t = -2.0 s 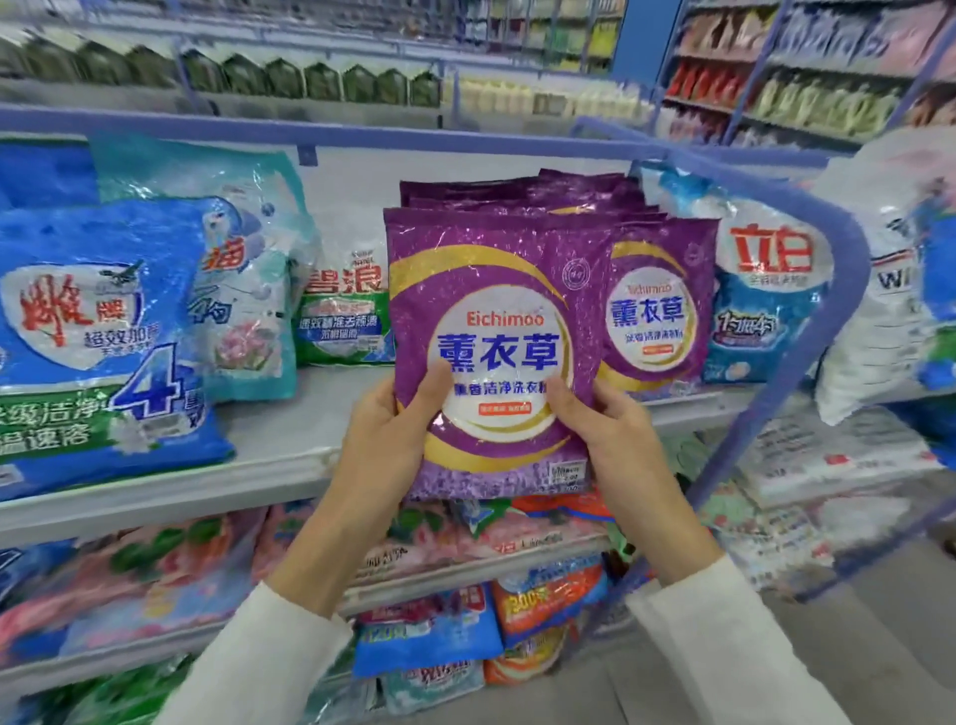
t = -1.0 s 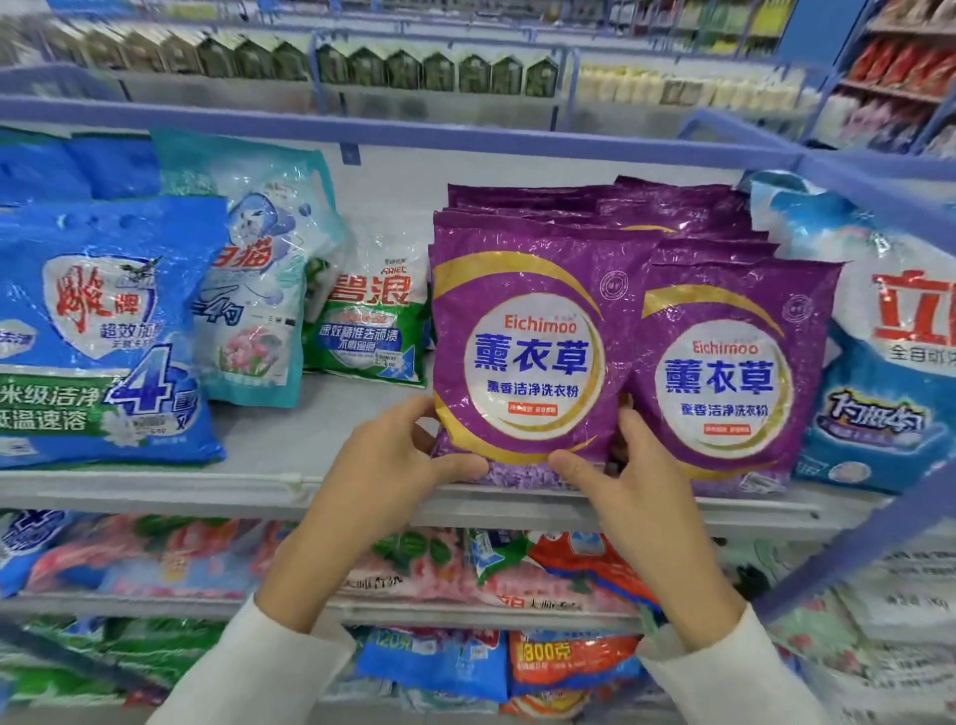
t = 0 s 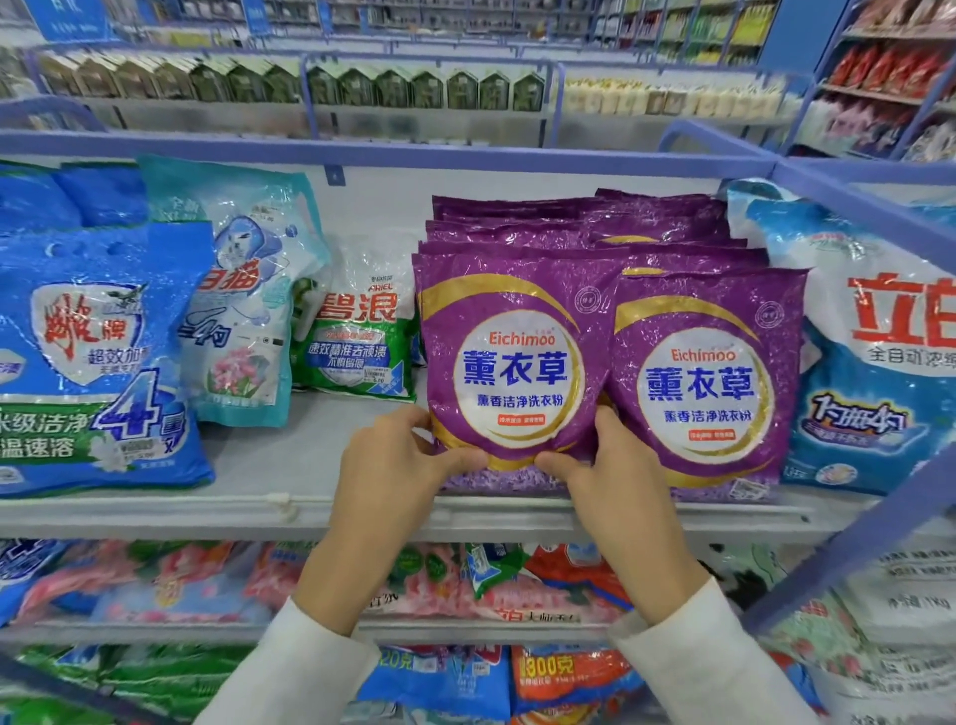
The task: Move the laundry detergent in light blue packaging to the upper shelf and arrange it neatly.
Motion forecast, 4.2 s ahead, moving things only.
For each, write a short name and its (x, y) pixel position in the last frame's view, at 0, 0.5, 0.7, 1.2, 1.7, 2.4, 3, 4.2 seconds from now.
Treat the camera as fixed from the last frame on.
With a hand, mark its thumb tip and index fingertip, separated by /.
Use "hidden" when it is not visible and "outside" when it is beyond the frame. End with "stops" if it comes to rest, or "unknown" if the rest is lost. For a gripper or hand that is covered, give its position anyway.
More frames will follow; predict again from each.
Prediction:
left hand: (494, 456)/(454, 443) (497, 446)/(469, 441) (493, 450)/(468, 438) (464, 431)/(460, 402) outside/(352, 656) outside unknown
right hand: (535, 455)/(566, 437) (544, 447)/(564, 438) (546, 448)/(568, 441) (582, 489)/(591, 437) (574, 703)/(573, 635) outside outside outside

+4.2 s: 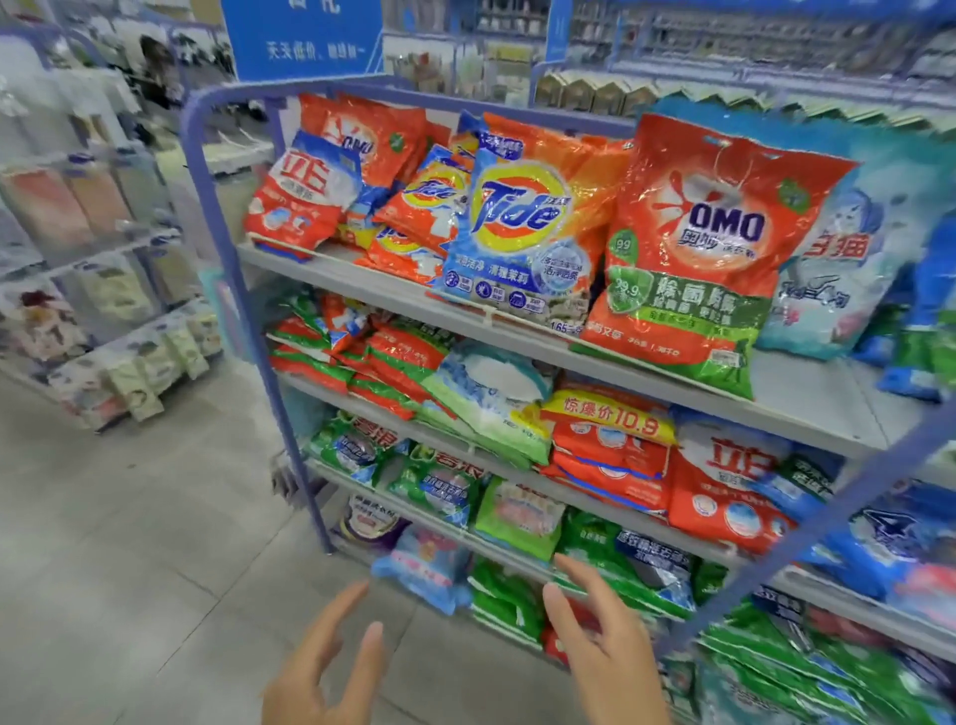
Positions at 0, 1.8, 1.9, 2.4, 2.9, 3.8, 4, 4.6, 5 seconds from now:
light blue White Cat detergent bag: (496, 374) (496, 374) (496, 374) (521, 387) (539, 447) (712, 452) (789, 456) (877, 315) (876, 282)

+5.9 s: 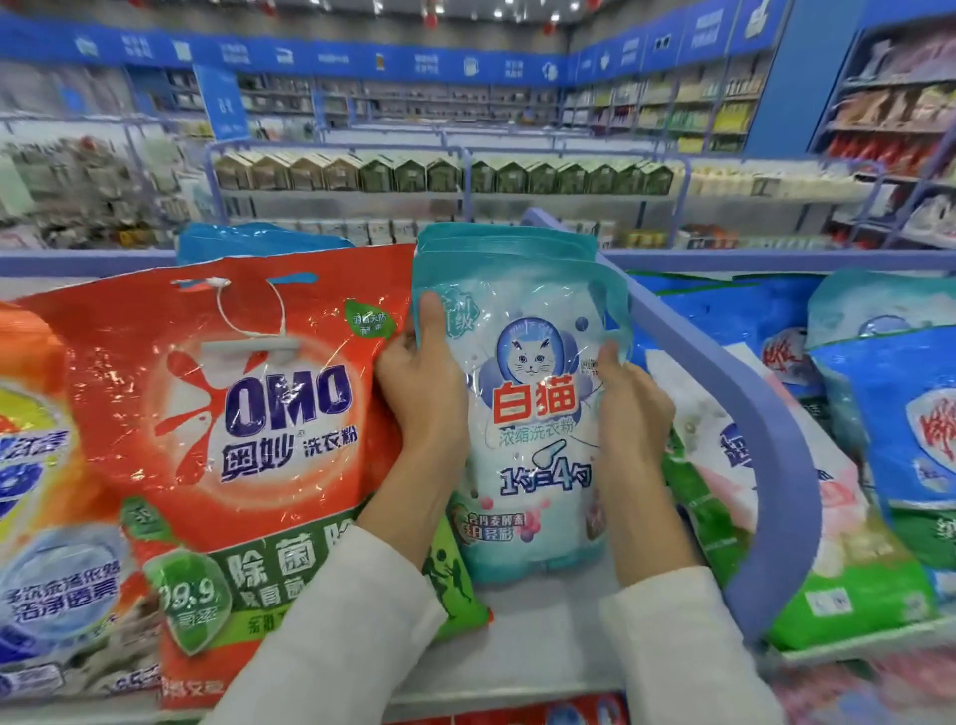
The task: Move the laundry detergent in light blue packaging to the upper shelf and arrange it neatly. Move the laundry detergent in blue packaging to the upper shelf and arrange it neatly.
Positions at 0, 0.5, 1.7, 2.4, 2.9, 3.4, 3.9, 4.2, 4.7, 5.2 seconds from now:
left hand: (430, 299)/(451, 320) (460, 314)/(457, 298) (578, 598)/(491, 469) (531, 587)/(465, 482) (528, 587)/(471, 489) (532, 581)/(481, 510) outside outside outside outside
right hand: (610, 337)/(593, 377) (618, 375)/(603, 386) (575, 328)/(624, 281) (551, 536)/(611, 456) (558, 527)/(626, 458) (561, 567)/(594, 493) outside outside outside outside

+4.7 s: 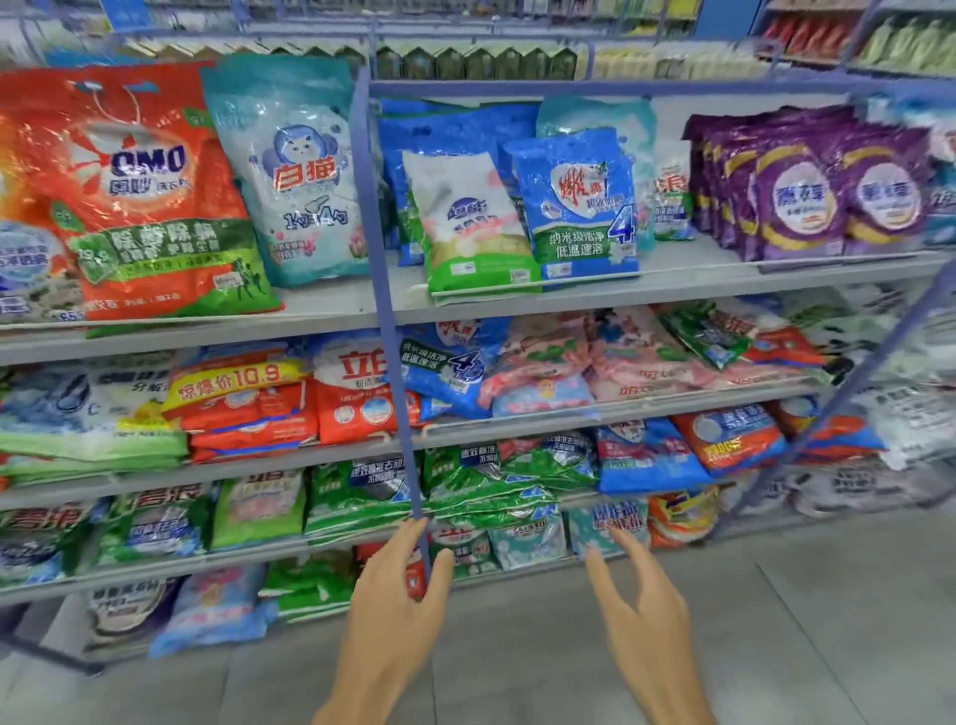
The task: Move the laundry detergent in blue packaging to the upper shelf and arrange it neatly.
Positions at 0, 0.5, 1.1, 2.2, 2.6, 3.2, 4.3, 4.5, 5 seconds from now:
blue Diao brand detergent bag: (451, 360) (451, 360) (451, 360) (473, 365) (518, 384) (569, 358) (656, 269) (652, 258) (640, 218)
left hand: (449, 553)/(430, 513) (431, 537)/(406, 510) (465, 441)/(446, 421) (442, 358)/(437, 371) (463, 379)/(472, 384) (512, 302)/(523, 337) (601, 215)/(608, 223) (600, 207)/(608, 216) (597, 174)/(602, 182)
right hand: (590, 552)/(606, 522) (558, 515)/(570, 491) (524, 419)/(525, 402) (462, 366)/(478, 354) (537, 389)/(514, 378) (619, 332)/(601, 327) (684, 244)/(677, 244) (678, 233)/(670, 236) (666, 194)/(660, 195)

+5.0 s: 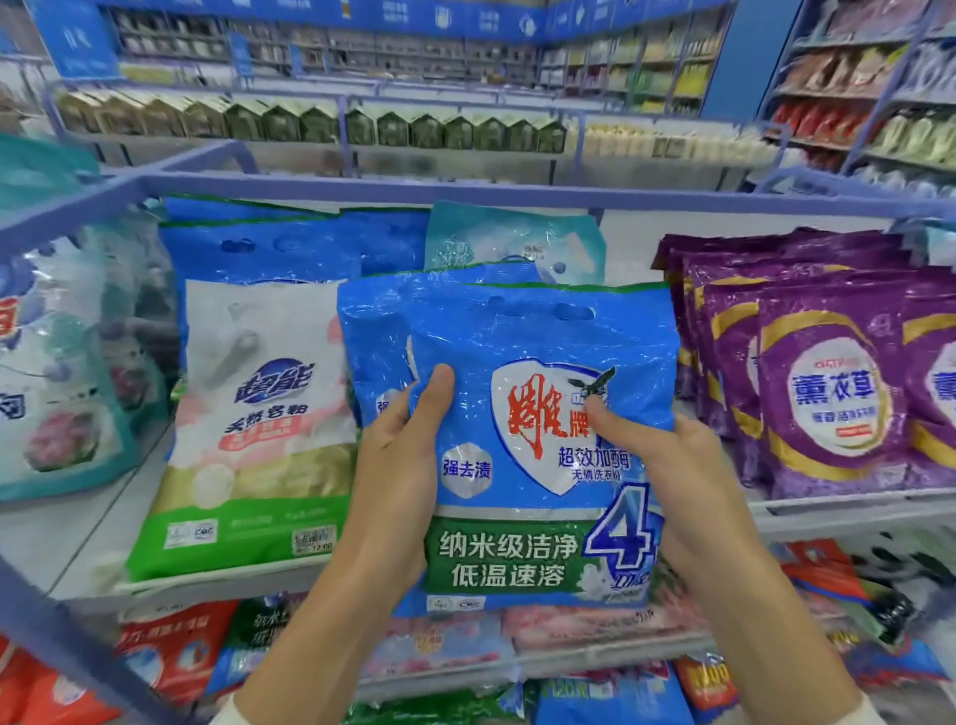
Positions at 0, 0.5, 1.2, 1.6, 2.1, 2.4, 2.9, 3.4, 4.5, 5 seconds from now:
blue Diao brand detergent bag: (541, 448) (653, 369) (623, 388) (621, 389) (615, 384) stops
white and green Chaoneng soap powder bag: (261, 423) (261, 423) (261, 423) (261, 423) (261, 423) (261, 423) (270, 414) (239, 394) outside outside
left hand: (452, 371)/(473, 376) (572, 303)/(582, 338) (548, 350)/(535, 333) (540, 352)/(530, 342) (372, 419)/(360, 397) (226, 429)/(169, 399) (233, 401)/(227, 410) (127, 351)/(153, 347) outside outside
right hand: (590, 408)/(586, 399) (680, 335)/(681, 331) (662, 343)/(650, 355) (665, 341)/(659, 335) (582, 396)/(614, 338) (332, 456)/(355, 396) (236, 454)/(325, 396) (242, 442)/(275, 437) outside outside

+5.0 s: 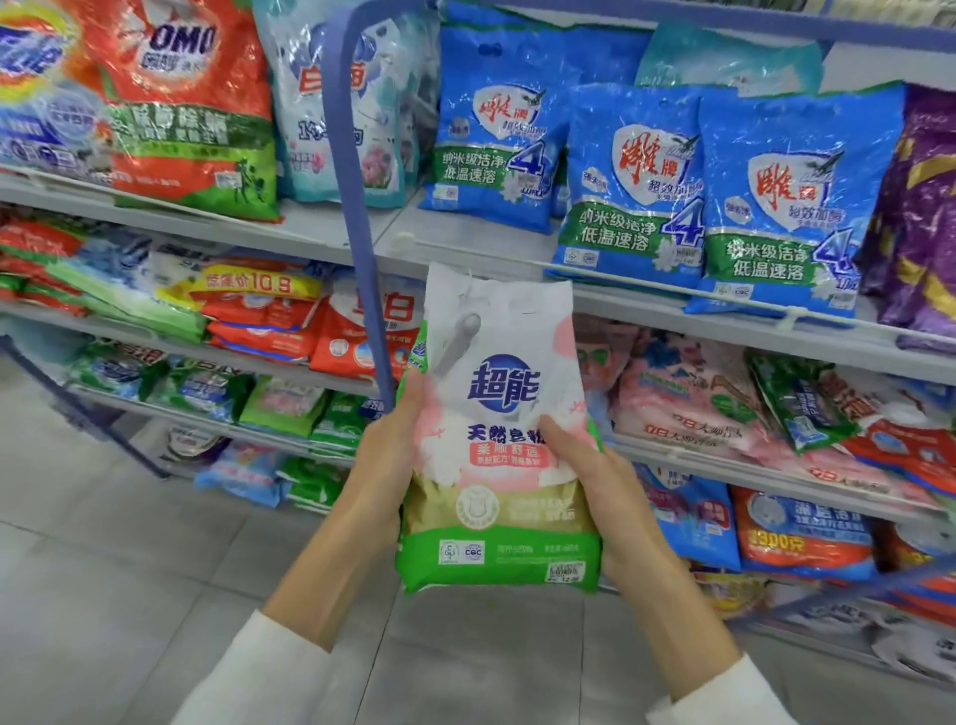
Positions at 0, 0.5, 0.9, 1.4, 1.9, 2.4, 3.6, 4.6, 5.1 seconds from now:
white and green Chaoneng soap powder bag: (500, 429) (442, 453) (465, 441) (504, 423) (371, 423) (292, 384) (352, 284) (331, 308) (331, 308)
left hand: (426, 370)/(460, 410) (389, 421)/(414, 437) (432, 434)/(445, 436) (491, 457)/(479, 438) (350, 451)/(345, 448) (274, 402)/(273, 401) (333, 336)/(318, 294) (315, 373)/(316, 338) unknown
right hand: (540, 433)/(526, 427) (473, 453)/(471, 447) (498, 441)/(495, 434) (527, 432)/(526, 426) (390, 434)/(390, 428) (322, 399)/(330, 386) (361, 311)/(391, 294) (370, 375)/(398, 347) (488, 489)/(510, 463)

